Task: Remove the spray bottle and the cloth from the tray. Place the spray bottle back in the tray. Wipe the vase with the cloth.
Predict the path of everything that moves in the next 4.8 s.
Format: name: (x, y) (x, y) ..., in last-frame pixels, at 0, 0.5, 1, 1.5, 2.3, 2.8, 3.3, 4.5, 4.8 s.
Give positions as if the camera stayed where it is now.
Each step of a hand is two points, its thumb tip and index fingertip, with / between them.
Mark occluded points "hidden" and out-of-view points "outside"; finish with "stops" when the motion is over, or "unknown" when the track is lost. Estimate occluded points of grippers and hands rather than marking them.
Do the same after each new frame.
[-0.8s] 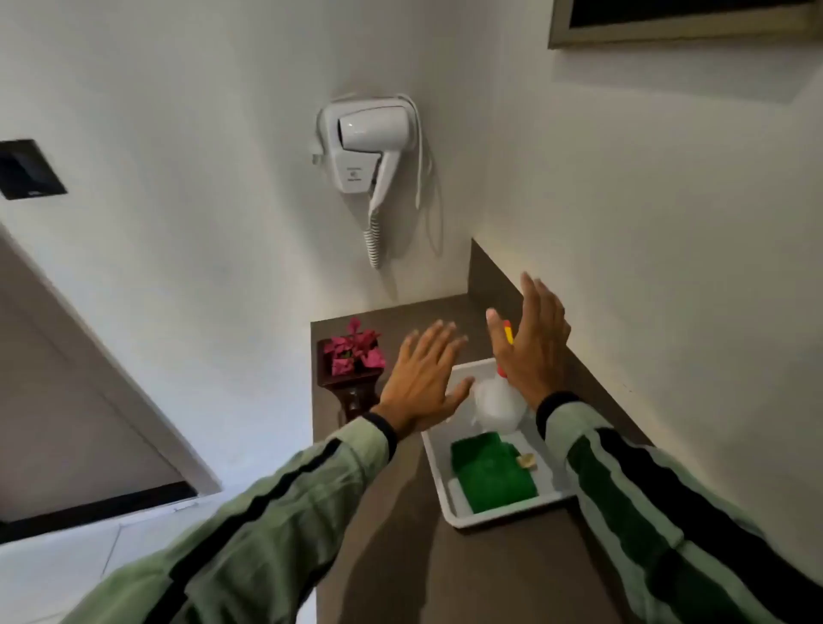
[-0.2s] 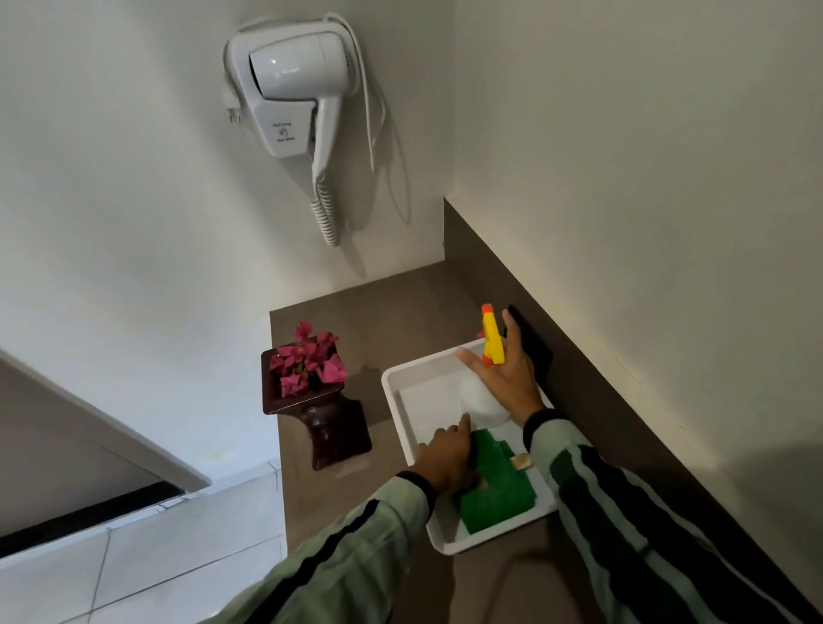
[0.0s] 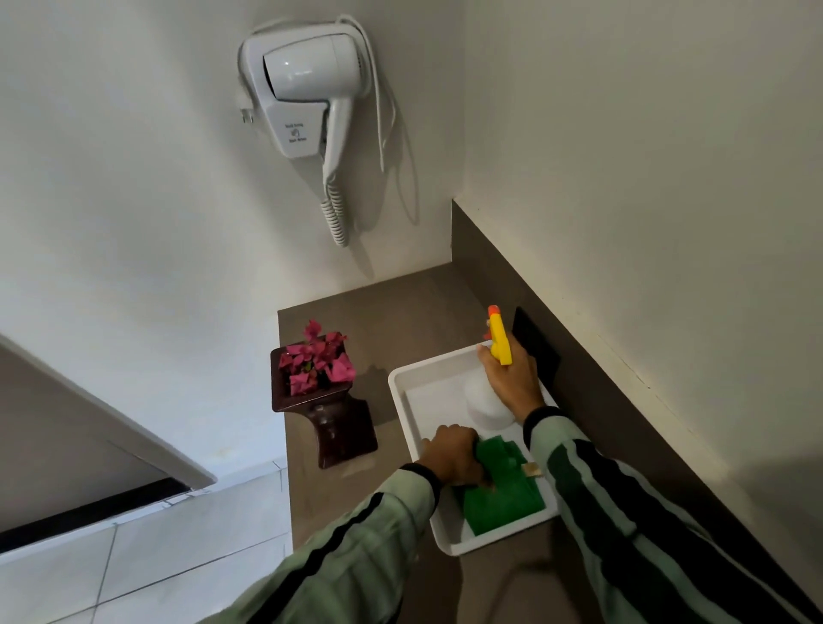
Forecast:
white spray bottle with yellow nozzle: (492, 390) (478, 387) (446, 461) (491, 449) (501, 382) stops
green folded cloth: (499, 486) (421, 467) (179, 535) (175, 522) (259, 537) (337, 475) (359, 448) (276, 502) (333, 451)
left hand: (489, 488)/(472, 457) (423, 457)/(412, 433) (193, 505)/(182, 486) (187, 492)/(178, 475) (256, 501)/(262, 482) (263, 394)/(241, 348) (280, 405)/(270, 342) (285, 390)/(274, 340) (285, 391)/(275, 340)
right hand: (480, 345)/(491, 314) (459, 373)/(450, 372) (415, 441)/(419, 455) (453, 394)/(472, 404) (434, 414)/(450, 411) (346, 478)/(351, 436) (361, 446)/(384, 414) (298, 519)/(308, 461) (335, 472)/(366, 425)

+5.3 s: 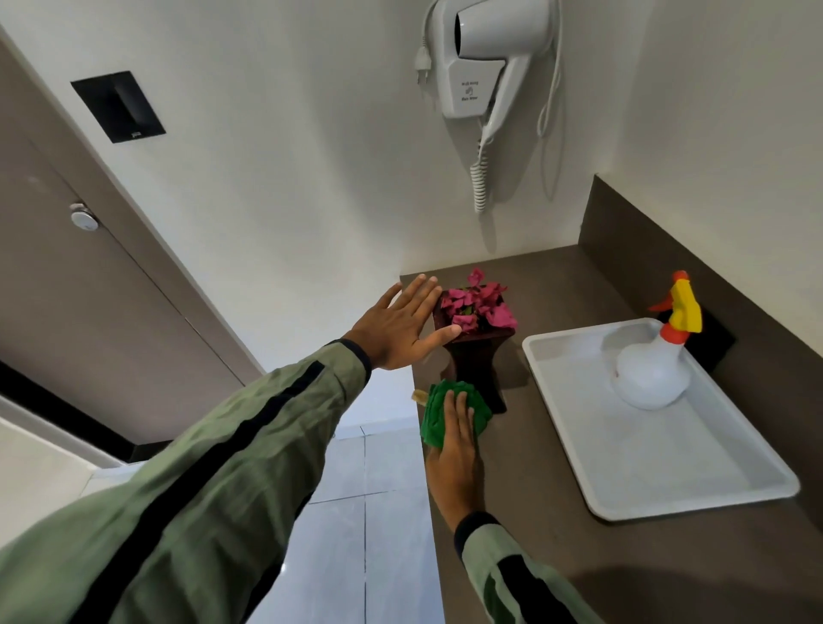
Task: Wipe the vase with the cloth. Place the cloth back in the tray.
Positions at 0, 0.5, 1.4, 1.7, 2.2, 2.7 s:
green folded cloth: (453, 412) (507, 408) (477, 396) (458, 416) (597, 420) (637, 464)
left hand: (451, 328)/(436, 285) (452, 328)/(436, 285) (453, 329)/(437, 286) (451, 323)/(430, 277) (568, 417)/(521, 395) (593, 432)/(592, 396)
right hand: (433, 442)/(451, 394) (495, 443)/(529, 393) (461, 424)/(493, 384) (456, 438)/(468, 399) (619, 405)/(619, 398) (650, 412)/(646, 415)

